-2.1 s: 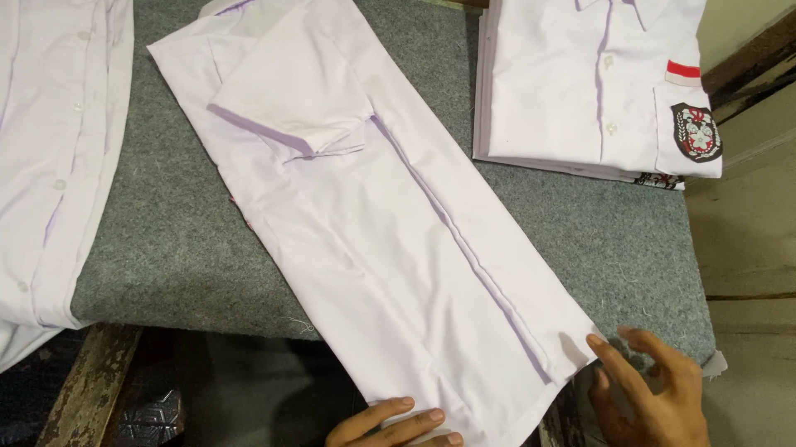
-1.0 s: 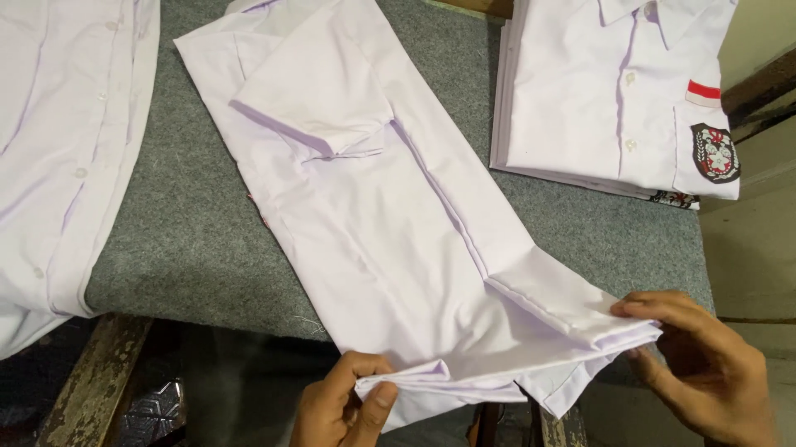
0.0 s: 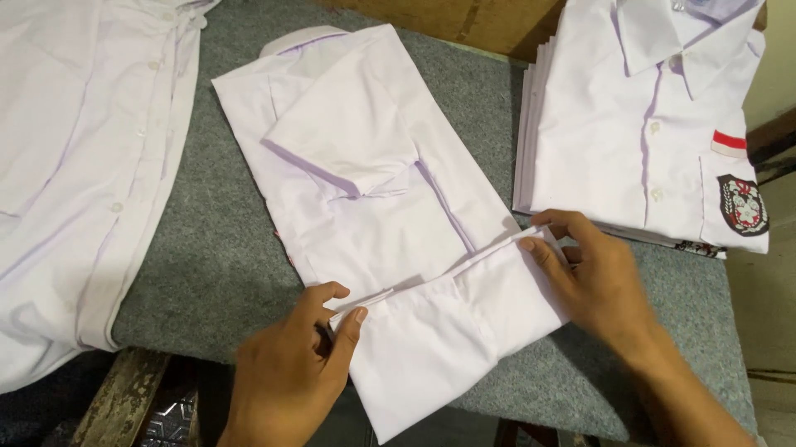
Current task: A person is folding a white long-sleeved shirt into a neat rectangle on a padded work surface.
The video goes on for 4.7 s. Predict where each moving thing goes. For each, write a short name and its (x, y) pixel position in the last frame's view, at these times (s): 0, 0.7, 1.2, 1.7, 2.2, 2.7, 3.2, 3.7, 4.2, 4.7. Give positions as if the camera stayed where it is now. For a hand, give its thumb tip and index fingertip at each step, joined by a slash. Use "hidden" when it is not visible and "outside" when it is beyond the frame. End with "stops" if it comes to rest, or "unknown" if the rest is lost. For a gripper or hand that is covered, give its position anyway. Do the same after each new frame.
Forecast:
left hand: (357, 318)/(346, 301) (355, 315)/(346, 303) (362, 326)/(349, 326) (371, 352)/(354, 361) (411, 345)/(393, 310) (485, 317)/(459, 314) (505, 327)/(485, 301) (462, 368)/(458, 302) outside outside
right hand: (529, 247)/(534, 222) (421, 357)/(408, 286) (542, 253)/(550, 214) (543, 267)/(533, 254) (491, 329)/(495, 296) (471, 391)/(485, 371) (475, 429)/(486, 402) (474, 393)/(468, 314) (458, 373)/(457, 293) (436, 351)/(446, 310)

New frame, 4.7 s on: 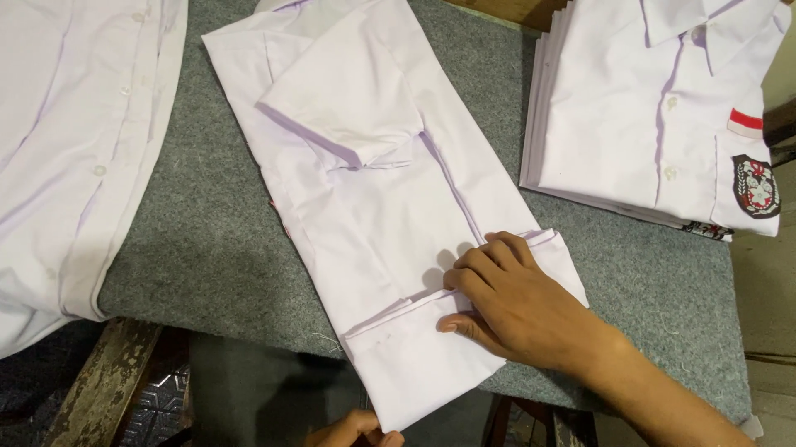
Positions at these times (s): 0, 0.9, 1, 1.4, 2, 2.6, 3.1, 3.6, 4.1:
white shirt with badge: (392, 205) (392, 207) (391, 207) (394, 215) (396, 208) (397, 208) (398, 200) (363, 51) (318, 71)
left hand: (399, 428)/(389, 440) (390, 412)/(384, 430) (377, 406)/(369, 416) (408, 352)/(391, 321) (412, 332)/(403, 334) (422, 413)/(429, 405) (388, 367)/(404, 366) outside/(181, 62) outside/(170, 32)
right hand: (439, 329)/(450, 287) (438, 316)/(448, 302) (438, 316)/(451, 307) (443, 318)/(456, 311) (537, 256)/(530, 219) (598, 279)/(584, 236) (592, 324)/(565, 280) outside outside

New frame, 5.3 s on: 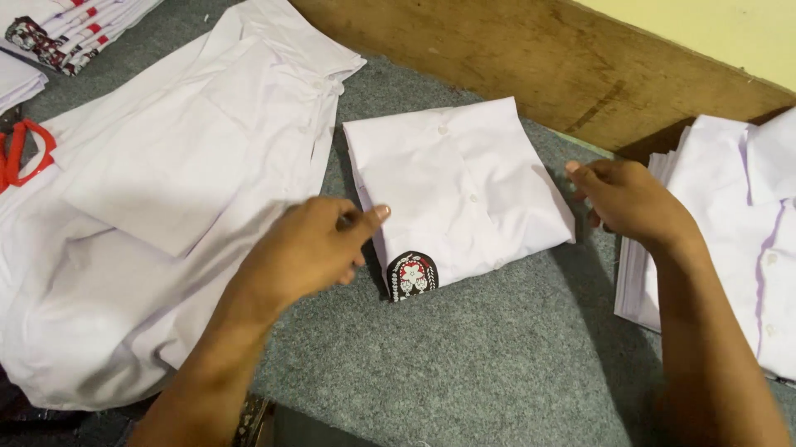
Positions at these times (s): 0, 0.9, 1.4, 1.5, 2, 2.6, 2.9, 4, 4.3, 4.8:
white shirt with badge: (450, 195) (458, 206) (464, 211) (467, 210) (451, 209) (453, 212) (456, 209) stops
left hand: (383, 214)/(369, 231) (402, 305)/(395, 308) (393, 280)/(378, 280) (394, 234)/(367, 209) (474, 221)/(438, 164) (433, 180)/(397, 134) (484, 268)/(462, 180) (387, 164)/(361, 137) (391, 143)/(365, 139) (377, 137)/(358, 144)
right hand: (567, 163)/(576, 203) (563, 234)/(567, 255) (566, 207)/(581, 182) (547, 180)/(563, 151) (440, 141)/(445, 115) (420, 143)/(421, 124) (426, 150)/(423, 118) (428, 228)/(432, 180) (486, 175)/(490, 141) (535, 171)/(545, 166)

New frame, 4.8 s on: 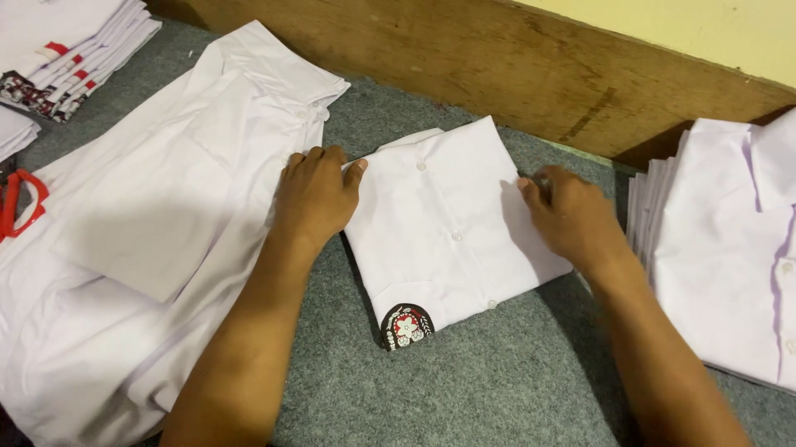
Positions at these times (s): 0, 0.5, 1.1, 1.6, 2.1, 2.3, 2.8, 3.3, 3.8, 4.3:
left hand: (360, 163)/(344, 169) (341, 166)/(332, 166) (344, 171)/(330, 178) (342, 171)/(329, 176) (341, 171)/(330, 175) (341, 171)/(331, 177) (346, 168)/(334, 180) (337, 173)/(332, 171) (350, 180)/(338, 175) (352, 194)/(327, 170)
right hand: (525, 186)/(537, 179) (534, 213)/(545, 226) (565, 241)/(575, 246) (572, 258)/(570, 265) (578, 249)/(561, 250) (573, 249)/(572, 259) (576, 252)/(583, 256) (483, 141)/(500, 124) (497, 121)/(502, 129) (488, 125)/(501, 124)

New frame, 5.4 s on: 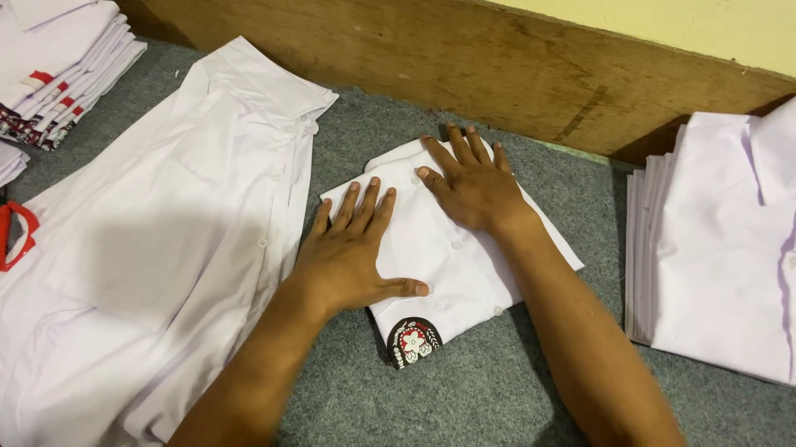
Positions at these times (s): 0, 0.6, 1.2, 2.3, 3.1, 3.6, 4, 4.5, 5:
white shirt with badge: (445, 246) (447, 237) (446, 235) (447, 242) (455, 118) (459, 294) (454, 289) stops
left hand: (434, 287)/(390, 193) (400, 229)/(373, 178) (341, 193)/(336, 169) (352, 188)/(336, 170) (359, 100)/(347, 88) (382, 411)/(381, 357) (414, 402)/(411, 364) (353, 324)/(336, 298) (348, 326)/(335, 339)
right hand: (420, 166)/(424, 142) (444, 156)/(452, 135) (368, 376)/(362, 292) (511, 220)/(523, 181) (592, 60)/(580, 39) (609, 373)/(580, 341) (519, 391)/(506, 346) (554, 316)/(574, 352) (557, 334)/(567, 358)

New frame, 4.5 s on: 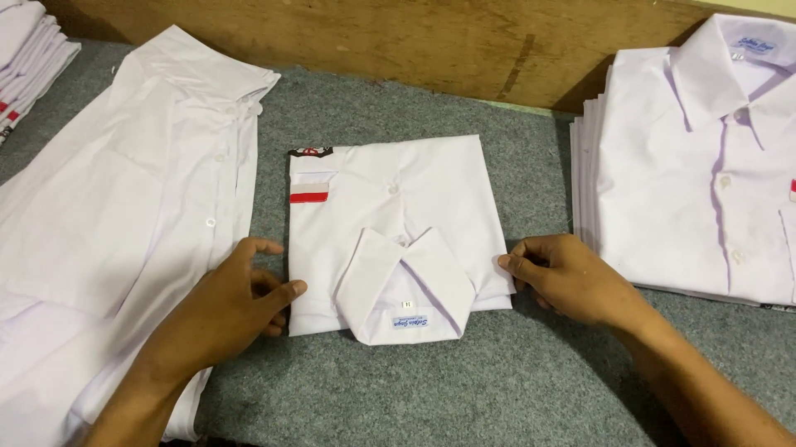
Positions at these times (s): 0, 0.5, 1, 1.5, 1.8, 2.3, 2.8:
white shirt with badge: (398, 236) (400, 238) (403, 238) (397, 245) stops
left hand: (301, 283)/(286, 263) (298, 286)/(287, 301) (301, 294)/(290, 311) (297, 319)/(290, 339) (304, 330)/(292, 349) (303, 335)/(294, 351) (302, 339)/(291, 358)
right hand: (501, 258)/(522, 289) (505, 275)/(517, 296) (507, 280)/(502, 295) (502, 286)/(523, 313) (498, 289)/(521, 313) (356, 170)/(349, 153) (294, 218)/(287, 176)

